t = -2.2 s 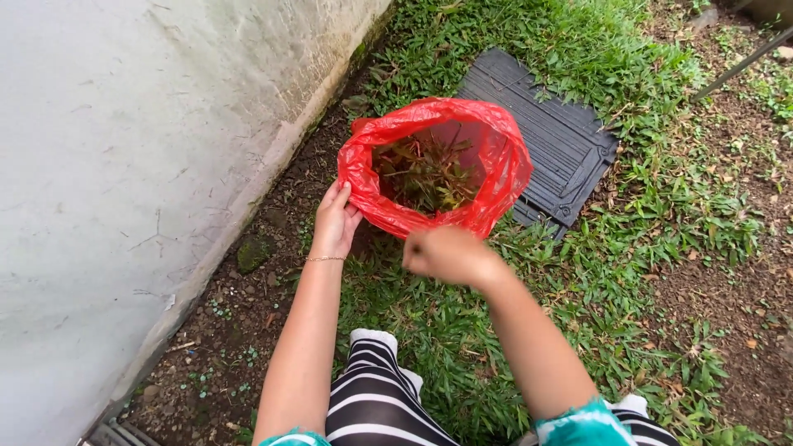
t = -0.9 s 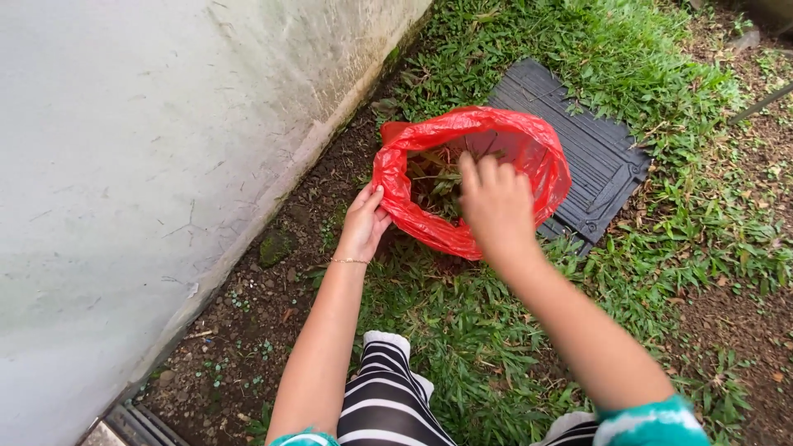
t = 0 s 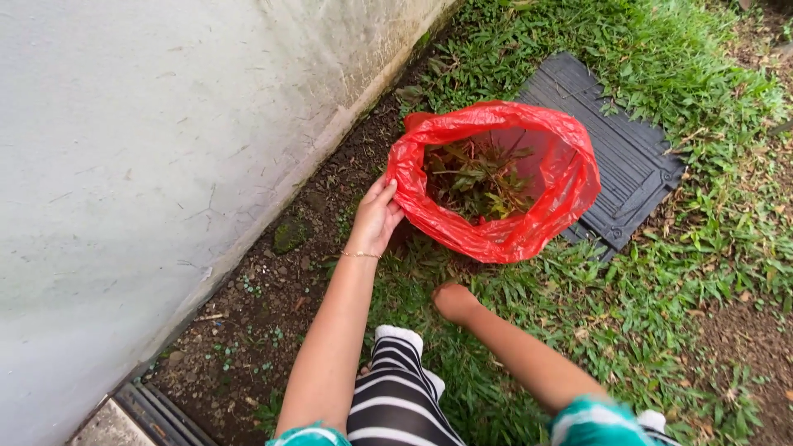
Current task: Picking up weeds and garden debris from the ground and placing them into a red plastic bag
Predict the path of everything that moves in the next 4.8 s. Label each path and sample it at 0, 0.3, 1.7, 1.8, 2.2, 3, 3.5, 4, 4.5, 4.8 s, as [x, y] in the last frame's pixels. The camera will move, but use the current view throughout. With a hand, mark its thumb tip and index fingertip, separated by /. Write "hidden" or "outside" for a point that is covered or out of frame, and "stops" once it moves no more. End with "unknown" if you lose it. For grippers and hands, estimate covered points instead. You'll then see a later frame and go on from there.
red plastic bag: [493, 181] [496, 172] [491, 175] [491, 178] [456, 168] [442, 150] [469, 158] [368, 199] [384, 212] [390, 213]
small tuft of grass: hidden hidden hidden hidden hidden [499, 273] [522, 170] hidden hidden hidden
left hand: [395, 179]/[392, 167] [402, 178]/[398, 167] [395, 185]/[393, 170] [395, 186]/[394, 171] [366, 176]/[366, 160] [352, 185]/[352, 170] [383, 191]/[385, 174] [289, 235]/[298, 221] [315, 243]/[319, 230] [321, 243]/[324, 228]
right hand: [440, 303]/[445, 302] [464, 240]/[469, 245] [459, 235]/[468, 237] [475, 215]/[488, 219] [530, 266]/[536, 269] [509, 271]/[507, 282] [528, 188]/[514, 180] [612, 248]/[609, 248] [520, 226]/[535, 215] [528, 227]/[526, 225]

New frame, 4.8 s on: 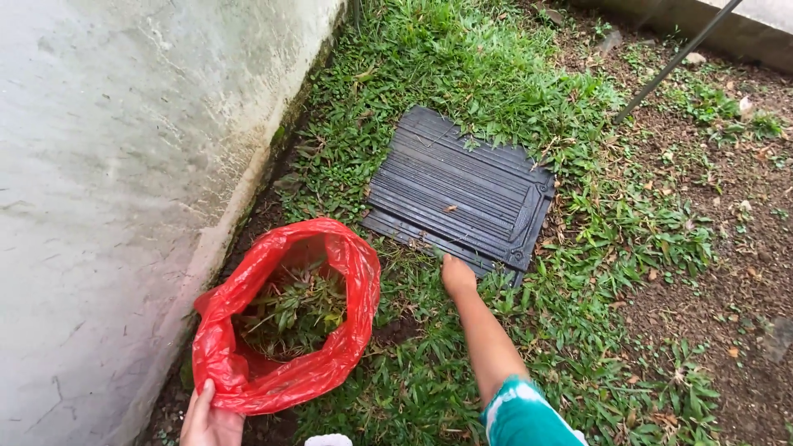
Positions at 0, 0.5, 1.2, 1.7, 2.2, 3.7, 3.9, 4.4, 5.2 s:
red plastic bag: [287, 316] [289, 309] [303, 318] [311, 294] [332, 280] [400, 329] [392, 330] [390, 332] [411, 332]
clump of long weeds with roots: hidden hidden hidden hidden hidden hidden hidden [529, 271] [490, 349]
left hand: [210, 381]/[216, 360] [215, 376]/[222, 352] [238, 383]/[245, 350] [241, 346]/[255, 338] [283, 315]/[277, 299] [341, 337]/[344, 320] [323, 341]/[325, 322] [317, 372]/[313, 346] [356, 344]/[357, 320]
right hand: [449, 268]/[447, 265] [424, 291]/[420, 290] [350, 288]/[374, 230] [373, 287]/[368, 298] [554, 284]/[538, 273] [473, 331]/[447, 295] [534, 289]/[542, 261] [537, 293]/[530, 284] [499, 320]/[481, 327]

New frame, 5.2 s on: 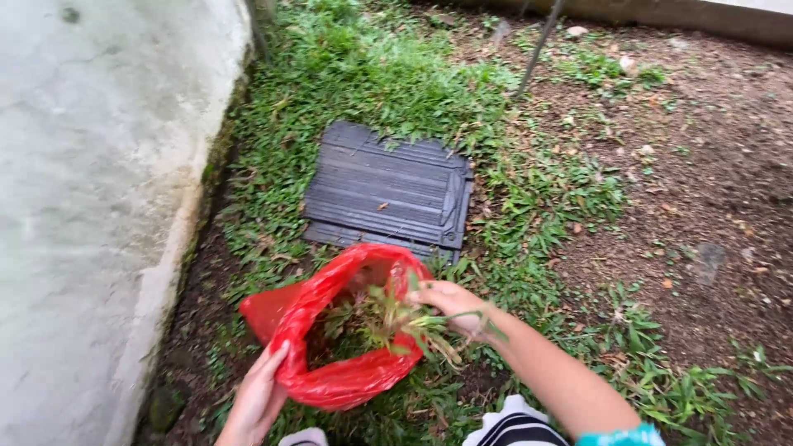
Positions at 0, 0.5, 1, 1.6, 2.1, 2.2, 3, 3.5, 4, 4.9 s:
red plastic bag: [343, 325] [337, 331] [336, 304] [292, 313] [293, 318] [293, 316] [295, 316] [297, 316] [297, 313] [285, 303]
handful of leafy green weeds: hidden hidden hidden [451, 274] [457, 270] [459, 273] [434, 290] [429, 262] [454, 232] [433, 271]
left hand: [287, 344]/[291, 324] [265, 353]/[269, 331] [258, 338]/[267, 318] [203, 351]/[210, 332] [209, 356]/[200, 346] [217, 354]/[202, 343] unknown
right hand: [409, 294]/[402, 306] [372, 288]/[393, 259] [405, 241]/[407, 223] [451, 299]/[459, 260] [458, 290]/[455, 293] [454, 290]/[459, 300] [438, 301]/[442, 312] [414, 284]/[431, 274] [449, 235]/[445, 251] [419, 283]/[434, 280]

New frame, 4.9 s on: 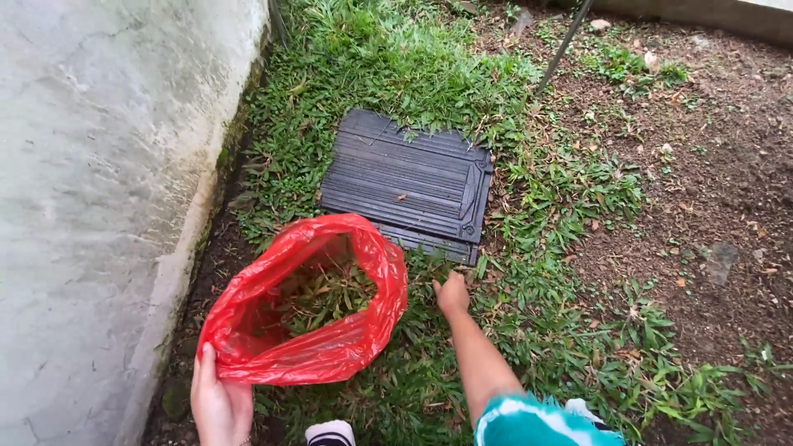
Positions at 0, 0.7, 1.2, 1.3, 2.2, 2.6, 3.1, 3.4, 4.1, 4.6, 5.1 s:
red plastic bag: [307, 302] [314, 303] [319, 308] [317, 310] [251, 309] [247, 311] [244, 313] [241, 315] [257, 303] [233, 324] [234, 319]
handful of leafy green weeds: [447, 269] [458, 266] [330, 284] [307, 322] hidden hidden hidden hidden hidden hidden hidden
pinch of grass blades: hidden hidden hidden hidden hidden hidden [403, 259] [407, 256] [293, 266] hidden hidden
left hand: [208, 347]/[213, 326] [216, 346]/[218, 326] [225, 356]/[227, 331] [221, 358]/[224, 332] [175, 384]/[175, 363] [161, 385]/[162, 364] [151, 385]/[155, 364] [150, 386]/[153, 367] [181, 370]/[181, 348] [138, 399]/[139, 376] [143, 390]/[146, 370]
right hand: [434, 280]/[448, 278] [462, 274]/[453, 283] [339, 292]/[334, 296] [335, 292]/[332, 263] [417, 246]/[419, 245] [400, 276]/[416, 258] [395, 265]/[408, 258] [398, 259]/[409, 260] [299, 257]/[288, 254] [389, 267]/[402, 249] [347, 260]/[362, 242]

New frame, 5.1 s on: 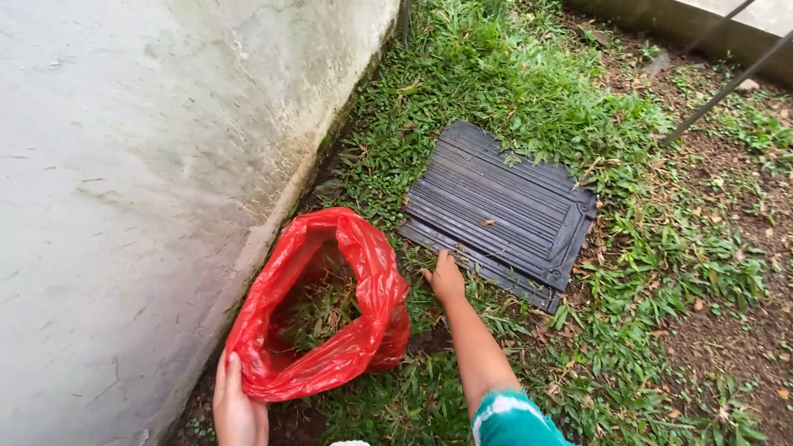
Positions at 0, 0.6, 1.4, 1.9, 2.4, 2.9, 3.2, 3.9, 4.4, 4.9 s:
red plastic bag: [321, 306] [328, 305] [337, 310] [421, 308] [587, 304] [684, 362] [696, 398] [648, 390] [668, 404] [701, 422]
green weed sprig: hidden hidden hidden hidden hidden outside outside outside outside [711, 411]
left hand: [233, 355]/[234, 335] [244, 354]/[247, 335] [234, 371]/[230, 345] [333, 298]/[337, 279] [516, 267]/[513, 239] [657, 355]/[649, 335] [655, 345]/[653, 327] [613, 362]/[609, 342] [632, 374]/[632, 359] [665, 377]/[646, 354]
right hand: [420, 270]/[438, 256] [463, 279]/[458, 280] [383, 289]/[412, 265] [526, 326]/[525, 325] outside/[652, 445] outside outside outside outside [685, 439]/[681, 405]

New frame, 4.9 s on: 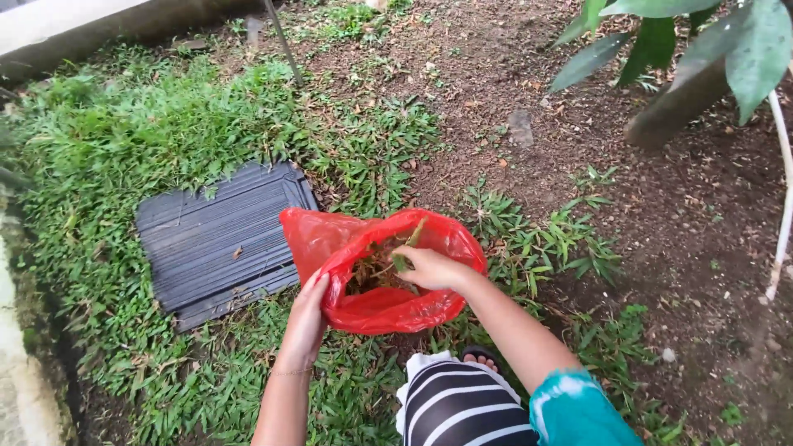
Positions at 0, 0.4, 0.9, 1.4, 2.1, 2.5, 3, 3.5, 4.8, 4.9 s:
red plastic bag: [387, 270] [377, 267] [380, 265] [380, 267] [384, 269] [371, 267] [371, 267] [369, 269] [372, 262] [377, 261]
small bunch of green weeds: hidden hidden [535, 269] [514, 257] [432, 254] hidden hidden hidden hidden hidden
small bunch of green weeds: hidden hidden hidden hidden hidden hidden [499, 256] [501, 250] [403, 262] hidden
left hand: [330, 274]/[332, 263] [307, 276]/[318, 263] [319, 274]/[329, 263] [317, 273]/[329, 267] [333, 277]/[344, 261] [297, 278]/[309, 269] [300, 278]/[310, 266] [297, 284]/[307, 274] [312, 276]/[318, 261] [319, 273]/[328, 259]
right hand: [401, 284]/[393, 262] [469, 228]/[435, 208] [506, 281]/[536, 262] [528, 249]/[506, 260] [419, 271]/[419, 274] [518, 214]/[514, 210] [508, 283]/[503, 279] [501, 253]/[509, 262] [474, 223]/[467, 214] [510, 231]/[512, 222]

